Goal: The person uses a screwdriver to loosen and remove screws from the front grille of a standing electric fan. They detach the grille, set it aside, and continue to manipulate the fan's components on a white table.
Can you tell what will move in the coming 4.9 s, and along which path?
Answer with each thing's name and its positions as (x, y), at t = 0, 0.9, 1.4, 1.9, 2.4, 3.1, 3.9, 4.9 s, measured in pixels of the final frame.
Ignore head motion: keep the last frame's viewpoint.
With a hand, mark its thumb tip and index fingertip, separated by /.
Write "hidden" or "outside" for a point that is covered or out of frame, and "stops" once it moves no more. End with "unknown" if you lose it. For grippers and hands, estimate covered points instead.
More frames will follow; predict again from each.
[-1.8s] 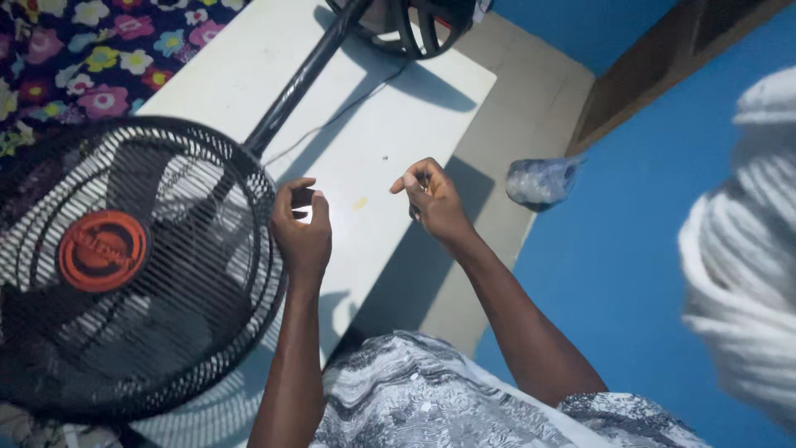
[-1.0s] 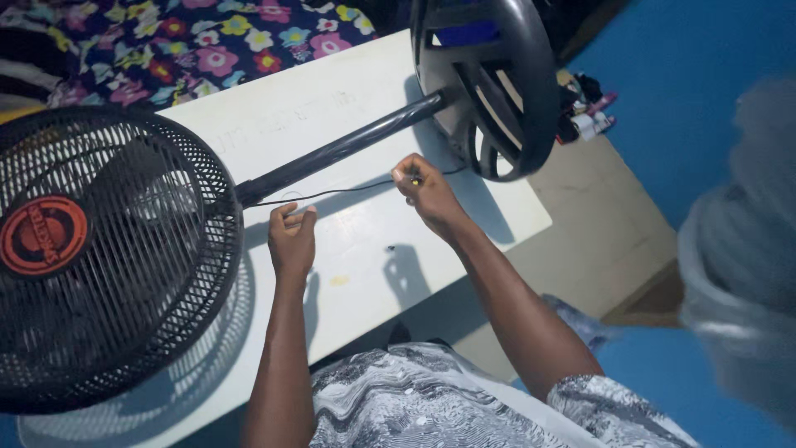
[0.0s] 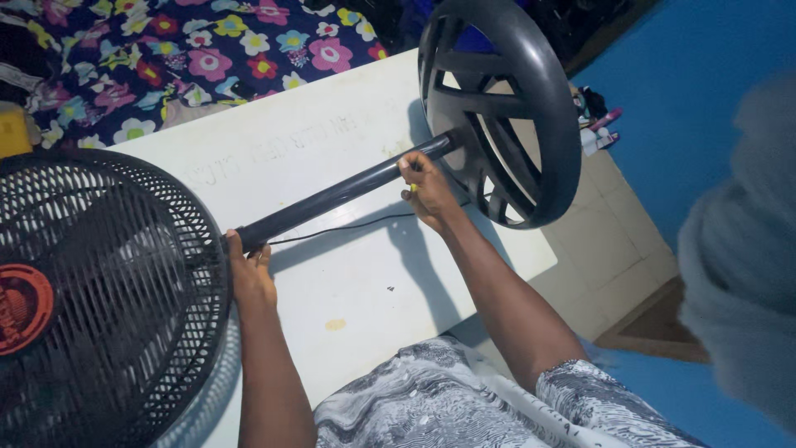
black standing fan with red logo: (155, 268) (177, 260) (180, 256) (182, 254) (196, 242) (198, 252) (205, 253) (177, 283)
small yellow screwdriver: (413, 188) (433, 177) hidden hidden hidden hidden hidden (389, 198)
left hand: (232, 237)/(232, 236) (253, 224)/(262, 225) (258, 225)/(264, 224) (262, 224)/(273, 223) (278, 219)/(283, 219) (283, 220)/(288, 217) (289, 227)/(295, 225) (320, 241)/(302, 221)
right hand: (399, 162)/(403, 167) (422, 148)/(425, 154) (425, 153)/(430, 158) (431, 146)/(434, 152) (439, 147)/(441, 151) (432, 153)/(431, 154) (410, 174)/(413, 177) (370, 194)/(376, 197)

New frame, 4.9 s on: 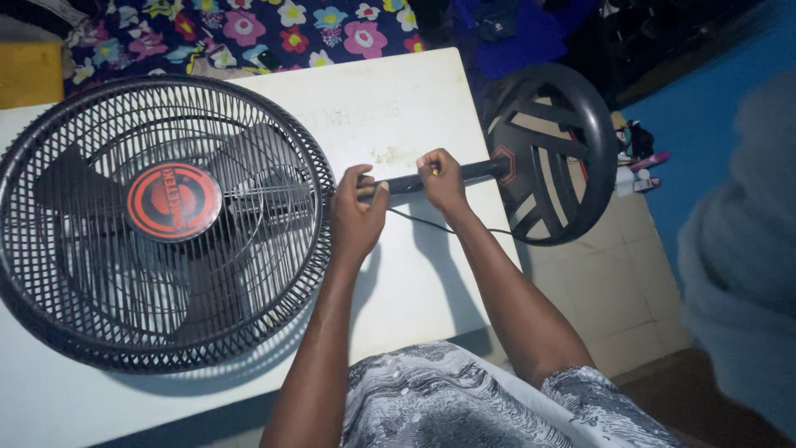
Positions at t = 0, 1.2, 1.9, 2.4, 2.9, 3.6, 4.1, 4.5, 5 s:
black standing fan with red logo: (249, 205) (296, 232) (296, 232) (296, 232) (296, 232) (296, 232) (300, 201) (301, 193) (287, 195)
small yellow screwdriver: (435, 171) hidden hidden hidden hidden (284, 311) (273, 321) stops
left hand: (384, 187)/(369, 169) (240, 312)/(221, 296) (184, 339)/(155, 323) (111, 324)/(76, 305) (139, 302)/(121, 279) (192, 280)/(162, 272) (217, 266)/(193, 265) (217, 271)/(220, 279) (237, 294)/(248, 303)
right hand: (419, 164)/(423, 168) (368, 245)/(371, 246) (336, 250)/(338, 252) (308, 271)/(309, 274) (268, 297)/(270, 296) (257, 305)/(260, 302) (245, 311)/(251, 306) (243, 309)/(250, 308) (249, 311)/(257, 313)

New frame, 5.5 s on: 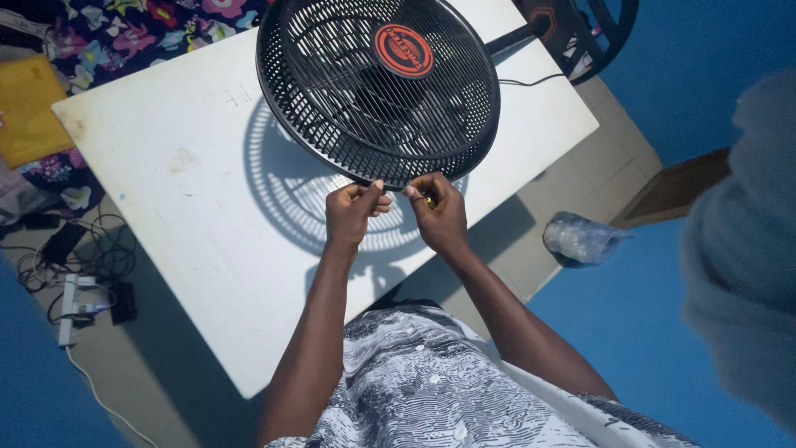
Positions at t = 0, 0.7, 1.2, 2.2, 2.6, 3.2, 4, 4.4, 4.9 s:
small yellow screwdriver: (428, 200) hidden hidden hidden hidden hidden hidden hidden (420, 183)
left hand: (379, 182)/(382, 197) (355, 171)/(360, 185) stops
right hand: (408, 190)/(413, 192) (406, 190)/(408, 190) (383, 179)/(384, 173) (376, 186)/(371, 175) (378, 188)/(372, 176) (380, 192)/(374, 174) (381, 191)/(371, 174) (378, 183)/(373, 170) (402, 181)/(414, 165)

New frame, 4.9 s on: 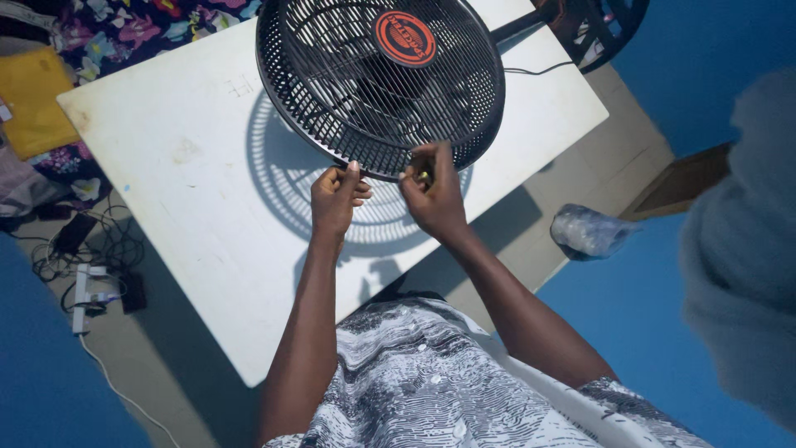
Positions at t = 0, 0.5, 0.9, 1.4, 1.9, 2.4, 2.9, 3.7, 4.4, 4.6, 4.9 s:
black standing fan with red logo: (417, 62) (424, 62) (442, 68) (454, 74) (438, 72) (425, 70) stops
small yellow screwdriver: (423, 177) (439, 170) (443, 145) (468, 147) (426, 149) (406, 154) (404, 153) (401, 155) stops
left hand: (354, 162)/(359, 179) (354, 163)/(357, 183) (355, 167)/(360, 183) (364, 170)/(365, 185) stops
right hand: (405, 175)/(417, 158) (429, 163)/(434, 157) (456, 153)/(444, 138) (472, 151)/(472, 141) (425, 156)/(423, 147) (409, 159)/(403, 150) (405, 158)/(397, 150) stops

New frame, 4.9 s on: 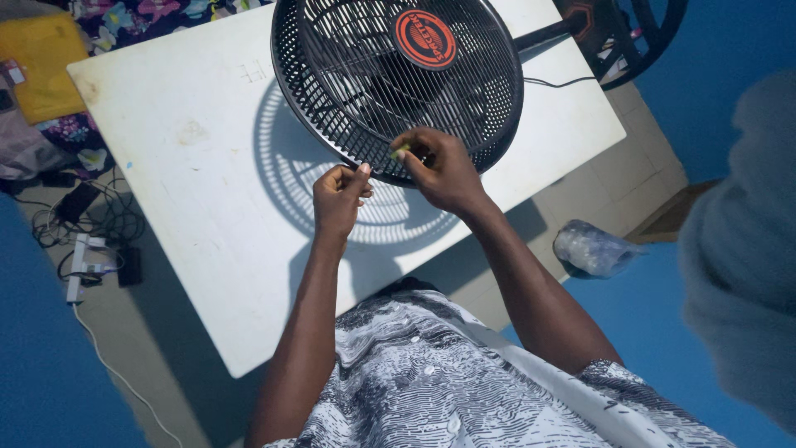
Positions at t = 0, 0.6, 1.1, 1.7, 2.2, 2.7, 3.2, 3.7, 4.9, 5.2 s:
left hand: (366, 165)/(365, 184) (364, 166)/(361, 185) (362, 166)/(360, 183) (362, 165)/(361, 183) (362, 166)/(361, 184) (362, 171)/(343, 180) (373, 173)/(376, 161) (352, 155)/(351, 171) (359, 157)/(359, 177) (359, 158)/(362, 175)
right hand: (401, 155)/(395, 147) (396, 159)/(383, 148) (391, 159)/(385, 151) (388, 159)/(384, 149) (382, 156)/(397, 157) (374, 151)/(402, 169) (387, 160)/(395, 142) (380, 155)/(398, 157) (375, 145)/(396, 157) (384, 159)/(393, 148)

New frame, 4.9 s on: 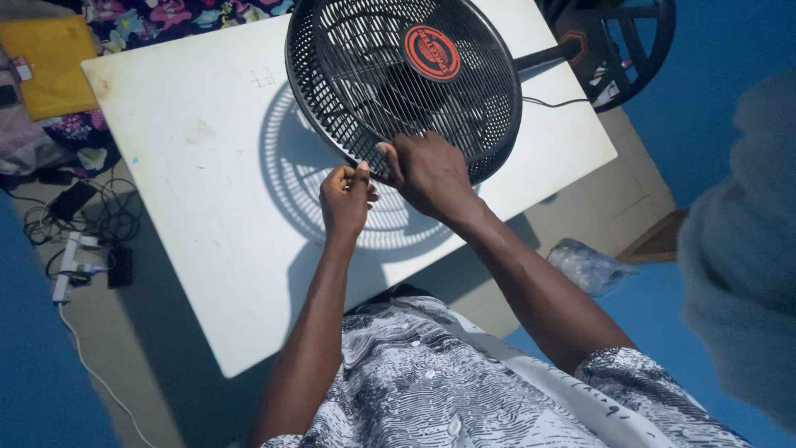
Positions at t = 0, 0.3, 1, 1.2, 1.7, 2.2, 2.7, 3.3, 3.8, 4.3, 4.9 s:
right hand: (383, 151)/(402, 163) (391, 165)/(399, 154) (394, 154)/(405, 162) (403, 166)/(399, 147) (385, 160)/(404, 162) (392, 168)/(402, 158) (382, 156)/(405, 175) (402, 166)/(400, 157) (388, 163)/(404, 161) (387, 164)/(400, 168) (401, 166)/(400, 150)

